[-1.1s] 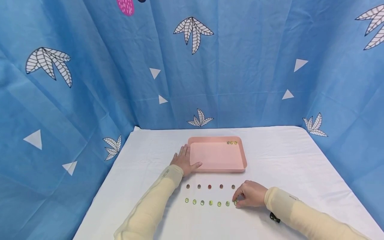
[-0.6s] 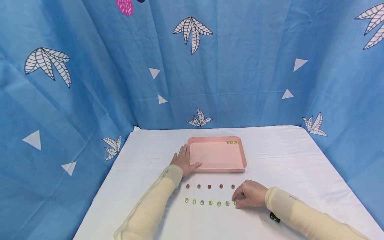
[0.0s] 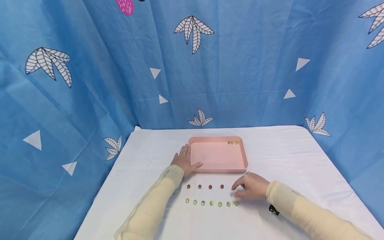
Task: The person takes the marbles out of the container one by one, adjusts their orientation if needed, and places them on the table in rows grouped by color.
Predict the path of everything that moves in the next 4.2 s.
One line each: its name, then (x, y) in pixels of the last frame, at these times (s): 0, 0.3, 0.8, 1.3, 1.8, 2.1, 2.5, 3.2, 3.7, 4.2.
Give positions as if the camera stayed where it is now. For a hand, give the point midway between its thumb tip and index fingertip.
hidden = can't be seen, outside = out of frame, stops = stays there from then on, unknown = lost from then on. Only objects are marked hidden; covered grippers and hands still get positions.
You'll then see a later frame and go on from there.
right hand: (231, 194) (231, 184) (234, 168) (236, 159) (237, 150) (238, 146) (236, 144) stops

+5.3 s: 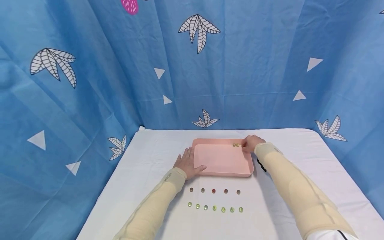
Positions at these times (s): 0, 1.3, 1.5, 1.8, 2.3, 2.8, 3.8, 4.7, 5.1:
green glass marble: (242, 145) (244, 145) (244, 145) (244, 145) (243, 149) (245, 158) (252, 192) (249, 208) (249, 208)
right hand: (240, 149) (241, 147) (241, 146) (241, 147) (240, 151) (242, 159) (250, 195) (247, 211) (247, 212)

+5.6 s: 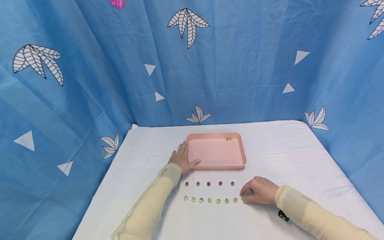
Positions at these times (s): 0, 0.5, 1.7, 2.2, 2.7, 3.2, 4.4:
right hand: (240, 200) (240, 193) (233, 157) (232, 149) (231, 143) (230, 140) (227, 140)

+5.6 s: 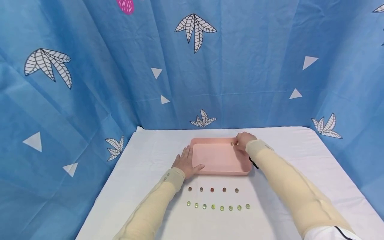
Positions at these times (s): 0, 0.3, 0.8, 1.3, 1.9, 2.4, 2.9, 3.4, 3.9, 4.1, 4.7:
green glass marble: (235, 144) (235, 145) (240, 146) (246, 150) (253, 164) (257, 180) (254, 197) (254, 202) stops
right hand: (233, 147) (232, 146) (237, 147) (244, 152) (251, 166) (254, 183) (253, 200) (252, 203) (251, 204) (251, 204) (252, 200)

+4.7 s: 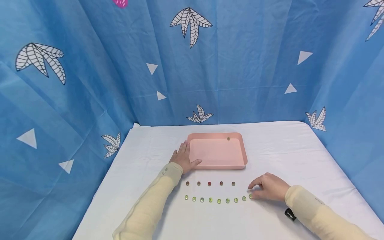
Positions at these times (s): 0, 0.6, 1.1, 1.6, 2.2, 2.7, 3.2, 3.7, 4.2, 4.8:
right hand: (248, 193) (245, 170) (241, 154) (233, 143) (227, 137) (227, 137) (229, 135) (227, 136) (227, 136) (222, 139)

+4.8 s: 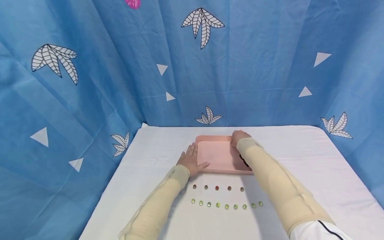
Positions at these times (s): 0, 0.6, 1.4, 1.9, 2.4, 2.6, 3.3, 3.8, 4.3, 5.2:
green glass marble: hidden (228, 145) (228, 143) (239, 143) (252, 155) (257, 163) (267, 190) (266, 198) (267, 201) (268, 201)
right hand: (231, 142) (225, 148) (225, 145) (236, 144) (249, 156) (253, 164) (264, 193) (264, 200) stops

